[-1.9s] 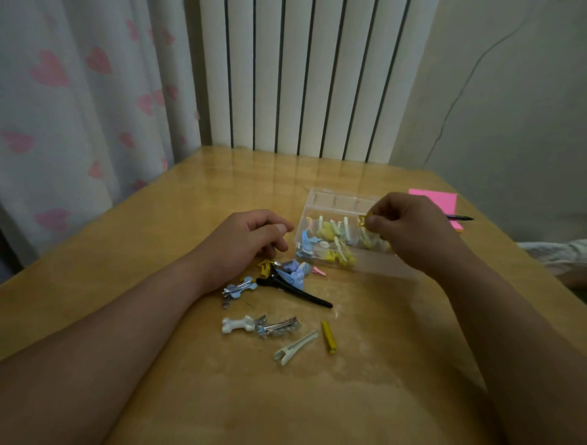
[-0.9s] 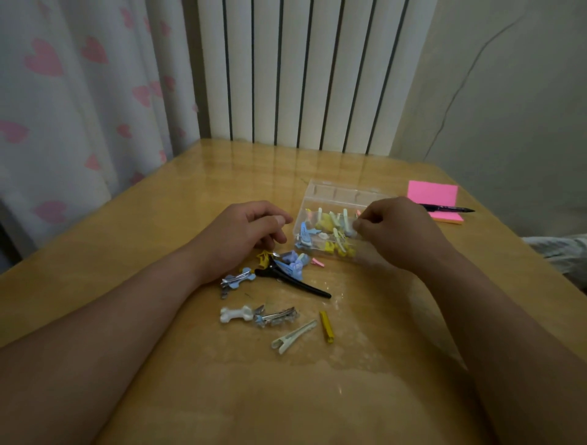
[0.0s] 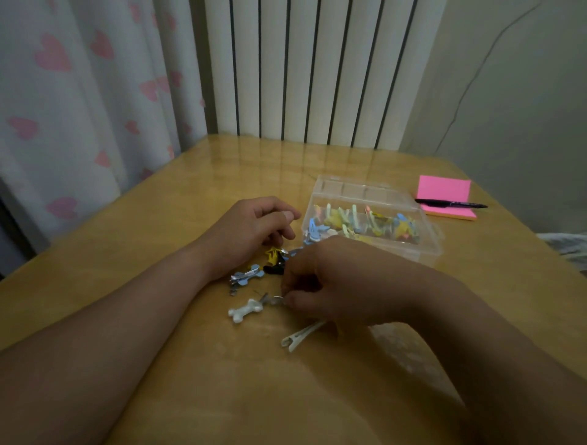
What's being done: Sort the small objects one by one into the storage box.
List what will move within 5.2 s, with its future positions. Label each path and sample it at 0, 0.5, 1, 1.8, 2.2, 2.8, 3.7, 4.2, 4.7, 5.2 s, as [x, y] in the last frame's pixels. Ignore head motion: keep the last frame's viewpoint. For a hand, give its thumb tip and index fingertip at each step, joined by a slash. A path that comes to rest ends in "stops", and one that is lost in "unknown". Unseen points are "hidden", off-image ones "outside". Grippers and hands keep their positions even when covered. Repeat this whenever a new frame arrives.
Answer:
grey bone-shaped metal hair clip: [277, 299] [278, 278] [372, 218] [371, 242] hidden hidden [372, 245] stops
light blue hair clip: [294, 264] [294, 264] [294, 264] [294, 264] [294, 264] [300, 273] [384, 227] [381, 243] [381, 246] [382, 249]
periwinkle decorated hair clip: [311, 262] [311, 262] [311, 262] [311, 262] [311, 262] [311, 262] [311, 262] [311, 262] [311, 262] [365, 219]
right hand: [287, 296]/[289, 300] [287, 280]/[297, 283] [373, 216]/[380, 217] [371, 227]/[376, 232] [320, 240]/[315, 234] [306, 270]/[297, 260] [389, 232]/[392, 237] [381, 224]/[382, 229] [319, 242]/[310, 241] [319, 271]/[317, 269]

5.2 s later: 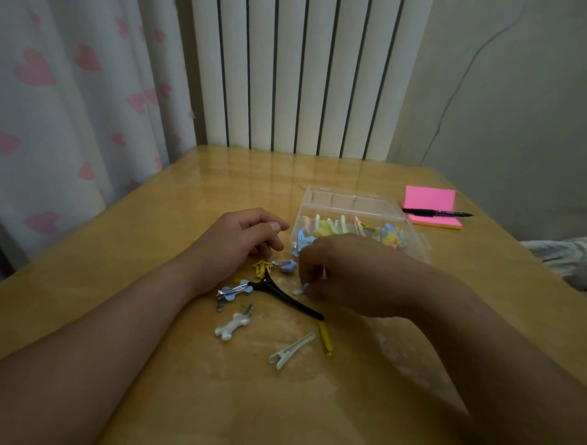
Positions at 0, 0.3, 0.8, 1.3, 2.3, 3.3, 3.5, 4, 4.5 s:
periwinkle decorated hair clip: [351, 234] [377, 211] [376, 248] [375, 252] [373, 258] hidden hidden hidden hidden
slim white hair clip: [300, 290] [316, 289] [316, 289] [316, 289] [372, 249] hidden hidden hidden hidden
blue bone-shaped hair clip: [235, 291] [235, 291] [235, 291] [235, 291] [235, 291] [235, 291] [229, 293] [303, 217] [382, 242]
left hand: [271, 227]/[287, 230] [272, 227]/[288, 231] [271, 228]/[287, 230] [271, 228]/[288, 231] [271, 228]/[287, 230] [257, 206]/[274, 213] stops
right hand: [308, 284]/[306, 282] [371, 207]/[374, 202] [376, 247]/[377, 246] [337, 237]/[333, 233] [374, 245]/[377, 243] [268, 273]/[254, 260] [240, 293]/[226, 282] [304, 224]/[300, 209] [381, 253]/[388, 245]

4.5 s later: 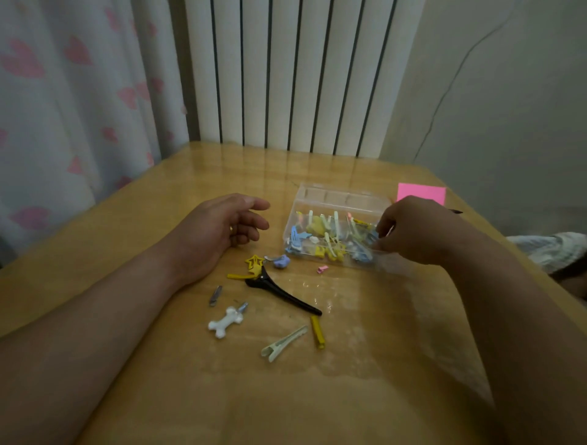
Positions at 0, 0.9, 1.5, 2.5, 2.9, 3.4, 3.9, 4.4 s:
purple decorated metal hair clip: [280, 261] [280, 261] [272, 249] [394, 264] hidden hidden hidden hidden
yellow star hair clip: [254, 268] [254, 268] [254, 268] [254, 268] [254, 268] [257, 268] [328, 256] [389, 245]
large black hair clip: [282, 293] [282, 293] [282, 293] [282, 293] [277, 282] [272, 269] [286, 278] [301, 288]
right hand: [373, 248]/[379, 240] [286, 256]/[272, 238] [279, 248]/[273, 244] [361, 214]/[376, 225] [243, 271]/[245, 254] [256, 261]/[252, 248] [253, 265]/[249, 262] [385, 239]/[386, 242]

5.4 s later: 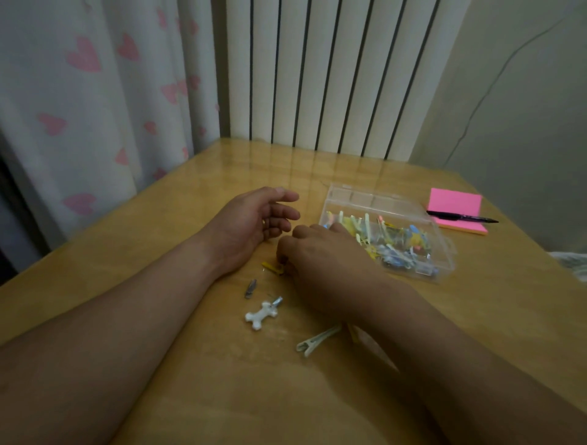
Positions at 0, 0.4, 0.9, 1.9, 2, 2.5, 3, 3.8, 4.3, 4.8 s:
short yellow alligator clip: [272, 268] [272, 268] [272, 268] [272, 268] [272, 268] [269, 266] [285, 236] [410, 240] hidden hidden
right hand: [286, 257]/[279, 250] [287, 250]/[282, 242] [295, 242]/[283, 233] [379, 215]/[368, 212] [355, 222]/[344, 219] [275, 268]/[270, 256] [305, 242]/[289, 226] [410, 244]/[421, 249] [361, 213]/[369, 220] [281, 288]/[270, 273]

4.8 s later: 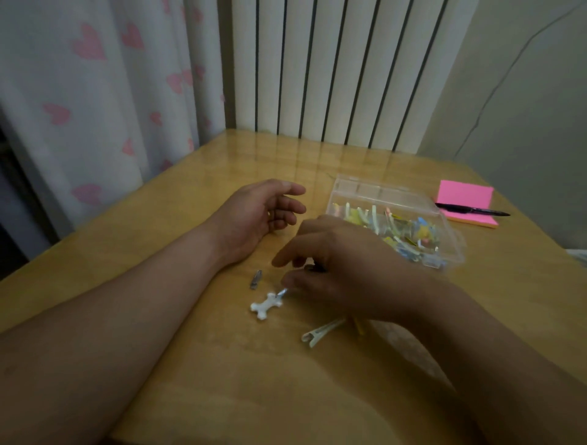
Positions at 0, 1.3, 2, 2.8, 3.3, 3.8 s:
white bone-shaped hair clip: [267, 306] [405, 243] stops
small grey hair clip: [256, 279] [256, 279] [256, 279] [284, 230] [394, 233] [388, 240]
right hand: [286, 279]/[275, 264] [400, 235]/[410, 234] [363, 204]/[367, 209] [291, 229]/[292, 224] [395, 222]/[396, 221] [386, 230]/[395, 230]

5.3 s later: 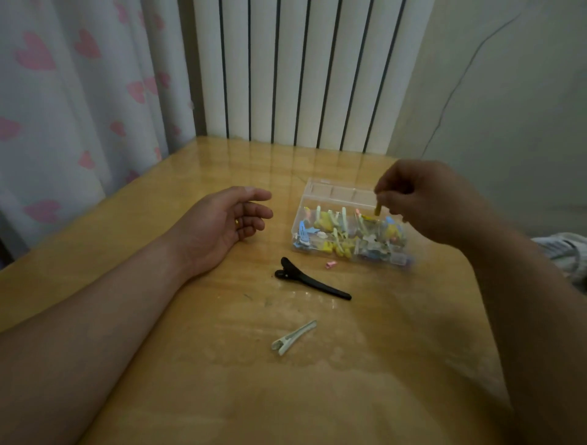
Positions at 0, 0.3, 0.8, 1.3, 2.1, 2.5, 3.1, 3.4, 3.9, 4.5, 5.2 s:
long yellow bar hair clip: [379, 206] [398, 235] hidden hidden hidden hidden hidden hidden hidden hidden hidden
cream alligator hair clip: [293, 338] [293, 338] [293, 338] [293, 338] [293, 338] [293, 338] [293, 338] [293, 338] [285, 288] [395, 234] hidden
right hand: [380, 195]/[376, 193] [398, 221]/[394, 220] [343, 231]/[340, 229] [327, 262]/[318, 256] [365, 209]/[368, 213] [387, 231]/[395, 236] [329, 246]/[331, 247] [307, 324]/[296, 306] [305, 286]/[304, 283] [402, 232]/[399, 229] [321, 238]/[322, 239]

